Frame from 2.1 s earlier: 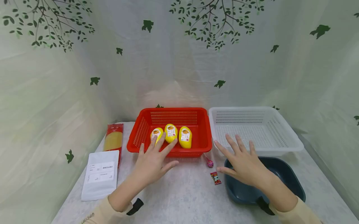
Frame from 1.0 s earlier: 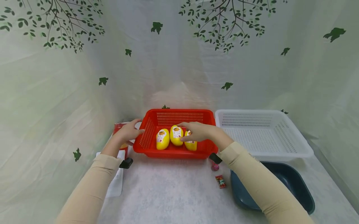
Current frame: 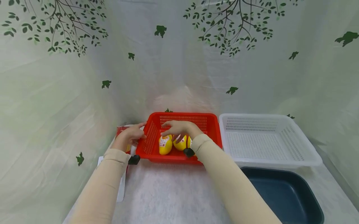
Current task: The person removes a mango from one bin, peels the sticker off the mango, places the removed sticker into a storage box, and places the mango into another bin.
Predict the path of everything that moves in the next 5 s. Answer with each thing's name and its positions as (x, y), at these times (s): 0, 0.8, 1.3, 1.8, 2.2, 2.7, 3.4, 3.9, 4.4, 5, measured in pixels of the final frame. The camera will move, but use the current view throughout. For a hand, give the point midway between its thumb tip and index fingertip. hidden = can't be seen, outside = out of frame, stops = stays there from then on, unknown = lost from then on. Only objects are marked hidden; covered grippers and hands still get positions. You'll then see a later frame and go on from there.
yellow mango: (165, 144) (165, 144) (164, 145) (162, 147) (162, 147) (164, 144) (169, 139) (172, 141) (177, 146) (184, 157)
white printed fruit sticker: (164, 141) (164, 141) (160, 143) (160, 146) (159, 146) (161, 143) (166, 137) (171, 139) (175, 143) (183, 154)
right hand: (157, 132) (156, 133) (156, 136) (153, 142) (153, 141) (154, 138) (160, 133) (163, 134) (167, 137) (174, 147)

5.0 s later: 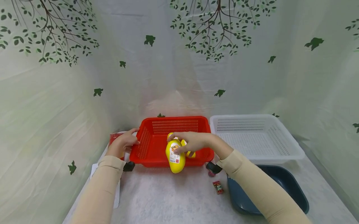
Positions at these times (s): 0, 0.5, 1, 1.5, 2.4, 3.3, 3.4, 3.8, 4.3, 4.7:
yellow mango: (176, 156) (180, 168) (182, 179) (181, 192) (178, 202) (179, 200) stops
white printed fruit sticker: (175, 154) (180, 167) (182, 177) (181, 190) (177, 199) (178, 196) stops
left hand: (134, 136) (134, 138) (130, 146) (129, 148) (136, 173) (167, 195) (168, 195) (170, 196) stops
right hand: (167, 149) (171, 159) (173, 171) (172, 182) (169, 192) (172, 189) (172, 189) (172, 191) (174, 189) (177, 189)

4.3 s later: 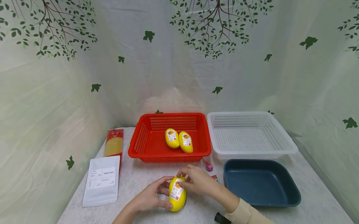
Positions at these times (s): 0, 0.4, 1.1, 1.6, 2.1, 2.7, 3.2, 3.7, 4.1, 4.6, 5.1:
right hand: (173, 183) (175, 183) (175, 182) (176, 183) (177, 182) (176, 183) (177, 184) (179, 185) stops

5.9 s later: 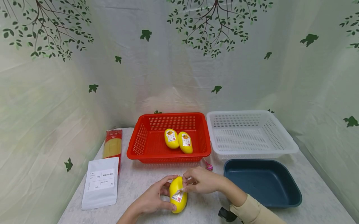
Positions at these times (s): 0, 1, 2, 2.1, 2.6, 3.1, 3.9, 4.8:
white printed fruit sticker: (178, 195) (180, 195) (192, 187) (196, 184) (221, 176) (237, 177) (240, 183) (241, 183)
right hand: (180, 190) (181, 192) (192, 184) (195, 181) (220, 174) (236, 175) (236, 181) (236, 181)

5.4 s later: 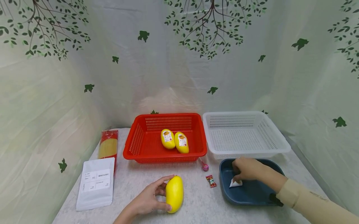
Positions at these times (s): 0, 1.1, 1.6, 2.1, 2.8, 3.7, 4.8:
yellow mango: (174, 195) (178, 190) (178, 183) (177, 172) (181, 150) (194, 130) (211, 121)
left hand: (169, 191) (172, 184) (172, 178) (170, 168) (174, 148) (188, 127) (206, 119)
right hand: (230, 178) (243, 147) (260, 133) (278, 132) (279, 135) stops

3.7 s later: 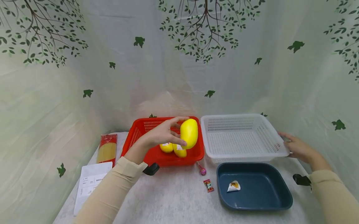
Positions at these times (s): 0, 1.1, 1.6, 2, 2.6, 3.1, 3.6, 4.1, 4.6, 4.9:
yellow mango: (189, 134) (207, 125) (213, 130) (219, 133) (220, 141) (221, 145) (225, 145) stops
left hand: (183, 131) (203, 123) (210, 127) (216, 131) (216, 141) (217, 144) (221, 142) (220, 139) (216, 132) (211, 132)

